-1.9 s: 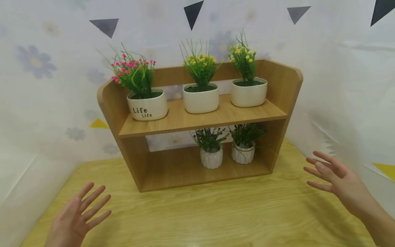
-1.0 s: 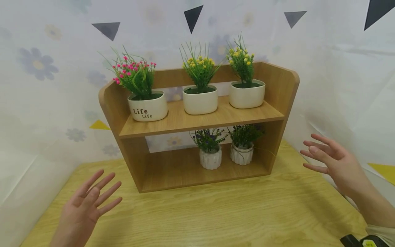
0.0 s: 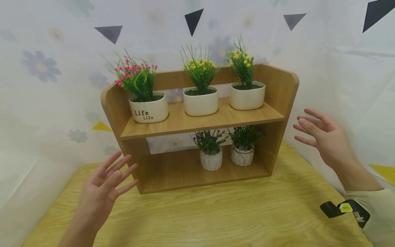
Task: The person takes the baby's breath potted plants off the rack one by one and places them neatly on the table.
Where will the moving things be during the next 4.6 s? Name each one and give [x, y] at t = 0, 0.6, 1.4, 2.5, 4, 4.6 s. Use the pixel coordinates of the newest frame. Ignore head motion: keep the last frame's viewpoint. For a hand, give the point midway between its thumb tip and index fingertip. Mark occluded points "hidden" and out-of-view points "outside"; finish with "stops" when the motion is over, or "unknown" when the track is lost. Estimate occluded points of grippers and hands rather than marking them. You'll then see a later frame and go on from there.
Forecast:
left hand: [122, 161] [135, 142] [141, 122] [138, 105] [145, 101] [145, 100]
right hand: [305, 117] [299, 103] [286, 101] [284, 106] stops

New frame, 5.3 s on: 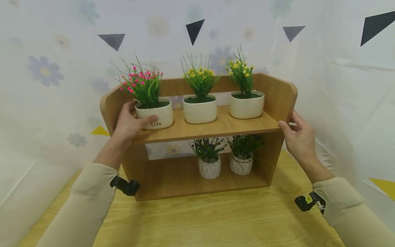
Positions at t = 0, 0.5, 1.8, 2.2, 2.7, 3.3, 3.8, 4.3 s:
pink flower plant in white oval pot: [152, 106] [153, 107] [146, 125] [137, 142] [118, 167] [92, 191] [71, 203] [55, 216]
left hand: [147, 108] [147, 107] [141, 127] [132, 144] [113, 170] [90, 195] [65, 205] [46, 219]

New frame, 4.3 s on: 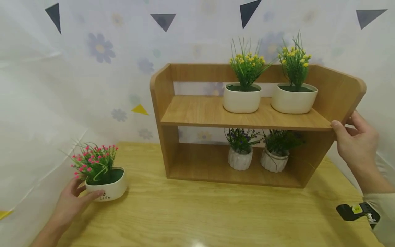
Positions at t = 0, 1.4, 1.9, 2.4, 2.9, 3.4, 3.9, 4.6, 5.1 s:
pink flower plant in white oval pot: [104, 178] [93, 187] [91, 189] stops
left hand: [96, 179] [86, 187] [81, 190] [76, 206] [96, 212] [126, 203] [162, 189] [185, 176] [200, 164]

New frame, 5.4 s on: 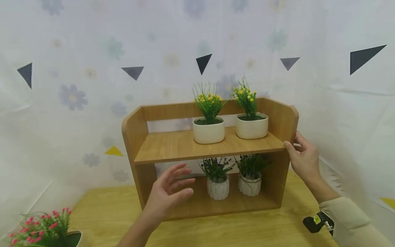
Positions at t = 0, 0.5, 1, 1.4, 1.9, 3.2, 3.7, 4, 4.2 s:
left hand: [191, 176] [196, 140] [194, 125] [196, 122] [198, 121] stops

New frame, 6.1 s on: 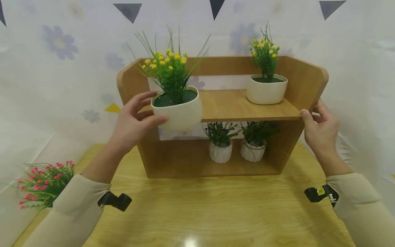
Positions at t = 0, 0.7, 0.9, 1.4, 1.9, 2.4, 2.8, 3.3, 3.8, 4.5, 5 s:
yellow flower plant in white oval pot: [175, 97] [145, 120] [137, 128] [121, 153] [115, 174] [116, 184] [119, 190] stops
left hand: [163, 103] [133, 129] [124, 139] [110, 163] [104, 182] [104, 190] [106, 194] [105, 197] [99, 200] [104, 206] [122, 209]

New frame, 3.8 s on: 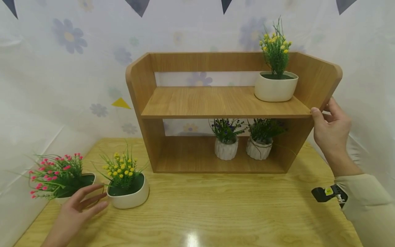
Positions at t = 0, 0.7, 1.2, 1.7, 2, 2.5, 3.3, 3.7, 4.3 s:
left hand: [106, 193] [111, 199] [129, 202] [158, 190] [173, 183] [192, 166] [216, 141] [227, 134] [255, 112]

